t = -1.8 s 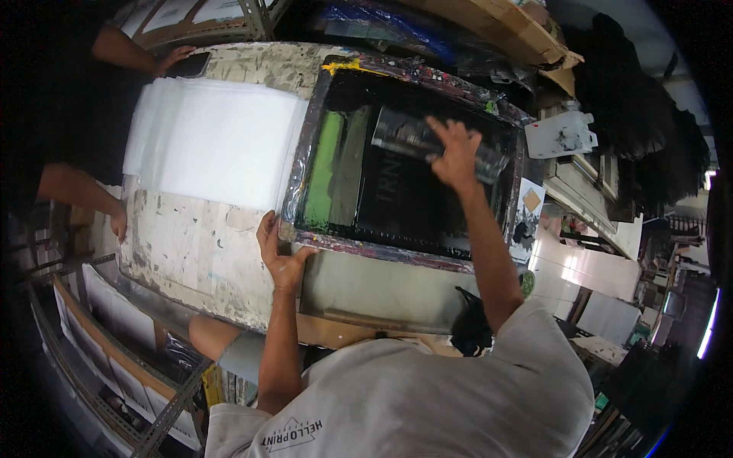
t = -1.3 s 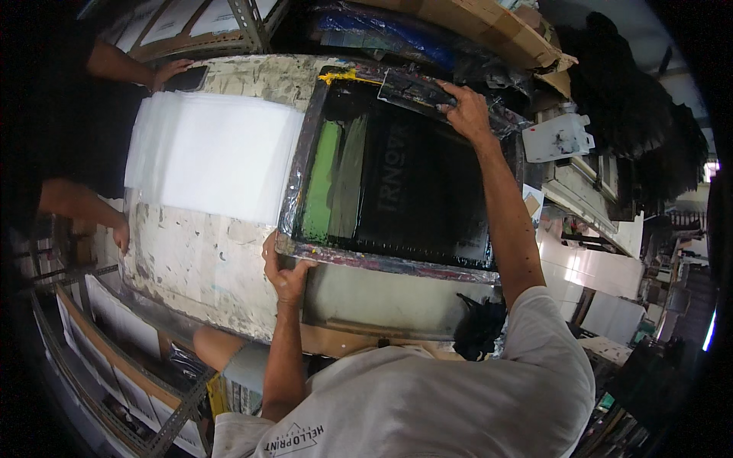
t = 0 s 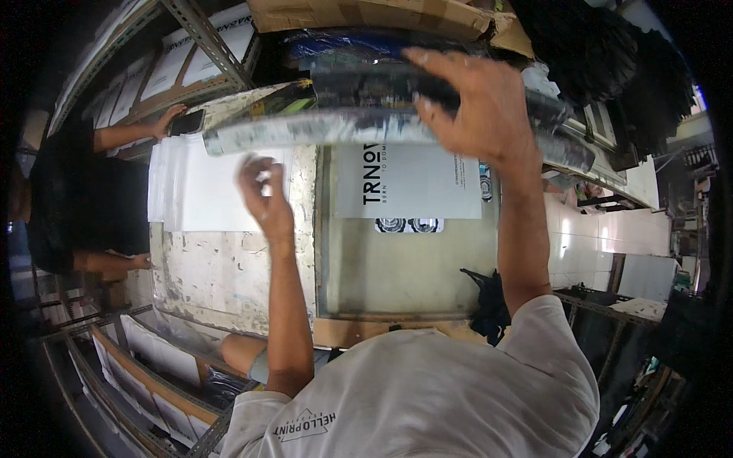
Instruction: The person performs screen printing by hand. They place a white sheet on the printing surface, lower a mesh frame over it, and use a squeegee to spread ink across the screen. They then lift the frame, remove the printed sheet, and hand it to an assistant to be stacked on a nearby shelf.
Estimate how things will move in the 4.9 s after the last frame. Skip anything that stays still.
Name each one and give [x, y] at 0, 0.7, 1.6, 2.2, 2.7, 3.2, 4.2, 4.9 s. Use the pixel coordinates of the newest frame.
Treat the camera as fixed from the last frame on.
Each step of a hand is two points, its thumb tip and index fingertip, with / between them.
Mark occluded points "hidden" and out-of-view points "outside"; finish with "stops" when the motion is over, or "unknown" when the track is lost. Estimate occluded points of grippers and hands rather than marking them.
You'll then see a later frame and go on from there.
paint-stained screen printing frame: [389, 114] [365, 65] [365, 58] [362, 60] [365, 58] [396, 62] [383, 154] [380, 160]
ink-stained black squeegee: [435, 89] [423, 19] [406, 22] [402, 20] [409, 14] [432, 25] [422, 204] [406, 130]
white sheet: [408, 181] [367, 159] [117, 128] [117, 128] [117, 128] [117, 128] hidden hidden
white sheet: [235, 189] [235, 189] [235, 189] [228, 186] [313, 188] [401, 161] hidden hidden
left hand: [277, 166]/[255, 154] [296, 200]/[304, 207] [277, 216]/[268, 210] [256, 203]/[256, 201] [357, 212]/[352, 191] [442, 199]/[443, 175] [304, 239]/[268, 217] [330, 254]/[283, 236]
right hand: [422, 104]/[413, 58] [413, 30]/[419, 2] [431, 32]/[436, 4] [428, 30]/[436, 1] [439, 27]/outside [421, 28]/[416, 7] [420, 210]/[413, 187] [404, 137]/[397, 124]

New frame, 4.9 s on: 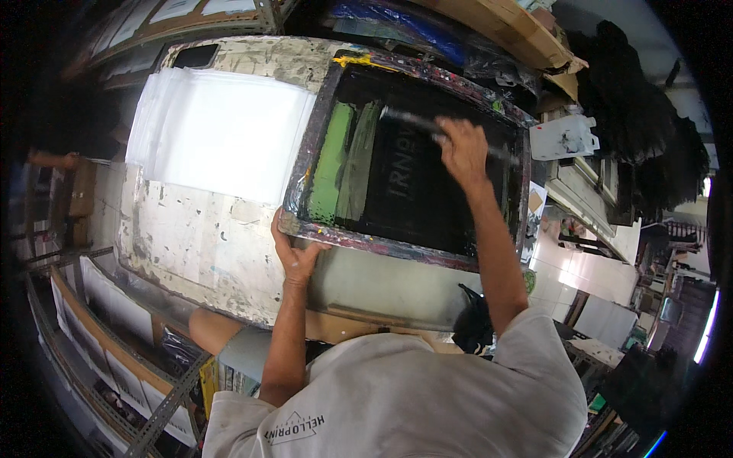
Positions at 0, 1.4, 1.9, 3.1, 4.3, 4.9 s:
paint-stained screen printing frame: [412, 155] [412, 156] [421, 160] [505, 82] [467, 53] [464, 54]
ink-stained black squeegee: [447, 132] [455, 98] [449, 180] [562, 79] [536, 36] [540, 41]
white sheet: hidden hidden hidden [430, 167] [132, 191] [132, 191]
white sheet: [231, 137] [231, 137] [231, 137] [231, 137] [231, 137] [328, 167]
left hand: [330, 240]/[280, 208] [330, 244]/[284, 211] [320, 240]/[277, 209] [354, 192]/[344, 190] [271, 187]/[263, 178] [349, 203]/[343, 179]
right hand: [442, 138]/[439, 122] [447, 102]/[444, 71] [444, 180]/[431, 158] [539, 68]/[548, 43] [543, 62]/[565, 36] [545, 56]/[556, 34]

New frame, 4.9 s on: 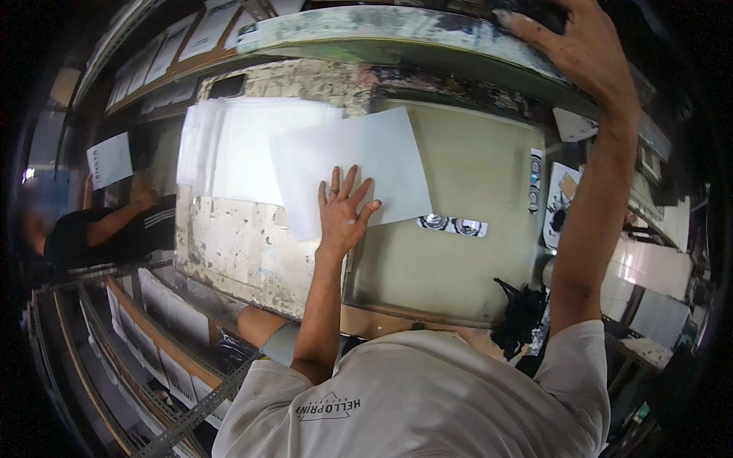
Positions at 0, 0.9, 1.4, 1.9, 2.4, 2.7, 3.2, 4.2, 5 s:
paint-stained screen printing frame: [429, 46] [489, 58] [481, 70] [445, 158] [440, 158] [440, 154] [441, 158] [504, 72] [491, 53]
ink-stained black squeegee: [498, 9] hidden hidden [475, 205] [460, 185] [466, 103] [470, 119] [530, 42] [506, 5]
white sheet: [353, 172] [459, 165] [461, 166] hidden hidden hidden hidden [473, 167] [464, 154]
left hand: [379, 204]/[372, 182] [478, 213]/[486, 188] [463, 192]/[456, 156] [345, 230]/[312, 199] [358, 243]/[320, 215] [363, 245]/[320, 215] [355, 242]/[321, 217] [383, 201]/[365, 196] [357, 178]/[355, 175]
right hand: [504, 22]/outside [492, 11]/outside [502, 38]/[515, 7] [467, 210]/[460, 177] [453, 195]/[446, 158] [458, 112]/[451, 79] [460, 124]/[444, 106] [493, 33]/[499, 1] [492, 9]/outside

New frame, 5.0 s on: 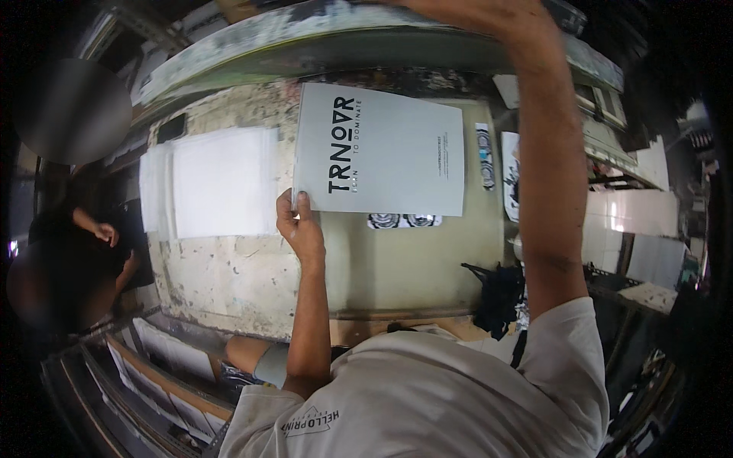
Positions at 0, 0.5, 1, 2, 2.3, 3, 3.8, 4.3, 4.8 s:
paint-stained screen printing frame: [378, 40] [327, 33] [320, 33] [322, 31] [337, 37] [376, 39] [374, 154] [383, 152] [382, 153]
ink-stained black squeegee: outside outside outside outside hidden hidden [406, 199] [410, 177] [407, 80]
white sheet: [380, 152] [234, 208] [81, 226] [81, 226] [81, 226] [81, 226] [81, 226] hidden hidden
white sheet: [223, 183] [223, 183] [223, 183] [281, 182] [356, 153] [405, 157] hidden hidden hidden
left hand: [301, 195]/[300, 191] [198, 260]/[200, 261] [275, 207]/[257, 195] [333, 206]/[321, 185] [387, 194]/[387, 165] [434, 206]/[437, 180] [306, 250]/[271, 228] [322, 254]/[281, 237] [321, 256]/[280, 239]
right hand: outside outside outside outside outside outside [405, 202]/[390, 175] [403, 188]/[390, 156] [395, 89]/[385, 61]

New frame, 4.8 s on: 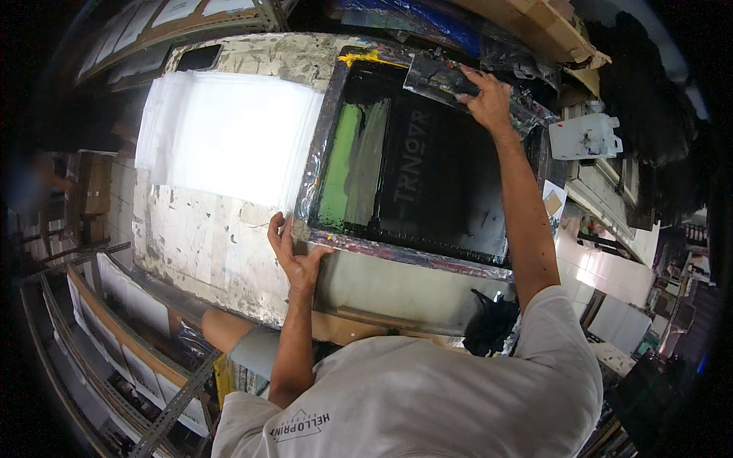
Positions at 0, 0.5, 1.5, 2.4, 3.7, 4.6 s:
paint-stained screen printing frame: [429, 158] [429, 157] [514, 79] [506, 70] [452, 35] [528, 78]
ink-stained black squeegee: [472, 94] [464, 171] [586, 76] [590, 69] [547, 24] [591, 66]
white sheet: hidden hidden [451, 170] [420, 165] [112, 145] hidden
white sheet: [246, 140] [246, 140] [246, 140] [246, 140] [238, 137] [439, 157]
left hand: [334, 245]/[294, 216] [324, 240]/[287, 212] [363, 191]/[360, 185] [316, 168]/[308, 156] [264, 171]/[260, 170] [455, 196]/[466, 172]
right hand: [457, 97]/[458, 67] [456, 173]/[444, 150] [561, 70]/[581, 33] [557, 50]/[578, 26] [563, 56]/[578, 18] [559, 42]/[570, 22]

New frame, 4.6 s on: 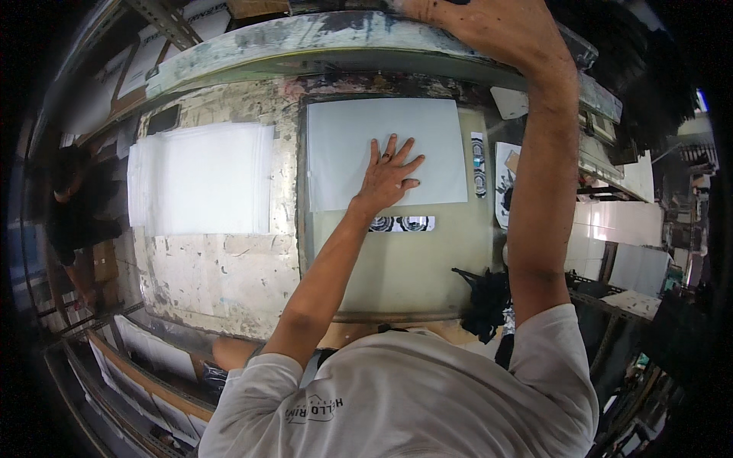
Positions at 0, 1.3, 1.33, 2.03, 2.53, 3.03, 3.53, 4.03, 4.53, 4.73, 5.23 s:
paint-stained screen printing frame: [384, 52] [374, 157] [377, 159] [374, 155] [376, 153] [381, 150] [391, 80] [385, 52] [323, 53] [333, 43] [335, 46]
ink-stained black squeegee: [441, 9] [409, 206] [410, 208] [398, 95] [404, 118] [428, 193] [450, 35] [452, 10] outside outside outside
white sheet: [386, 153] hidden hidden hidden hidden hidden [395, 162] [367, 165] [235, 195] [162, 200] [162, 200]
left hand: [415, 186]/[420, 160] [298, 252]/[262, 227] [301, 253]/[264, 229] [307, 259]/[269, 238] [297, 256]/[268, 237] [248, 220]/[213, 204] [327, 203]/[316, 206] [283, 185]/[288, 191] [184, 256]/[180, 260] [217, 228]/[203, 225] [250, 212]/[240, 208]
right hand: [386, 7]/outside [400, 212]/[388, 184] [398, 213]/[386, 186] [391, 106]/[379, 75] [396, 123]/[377, 105] [395, 221]/[392, 168] [398, 41]/outside [406, 11]/outside [420, 12]/outside [434, 16]/outside [438, 17]/outside

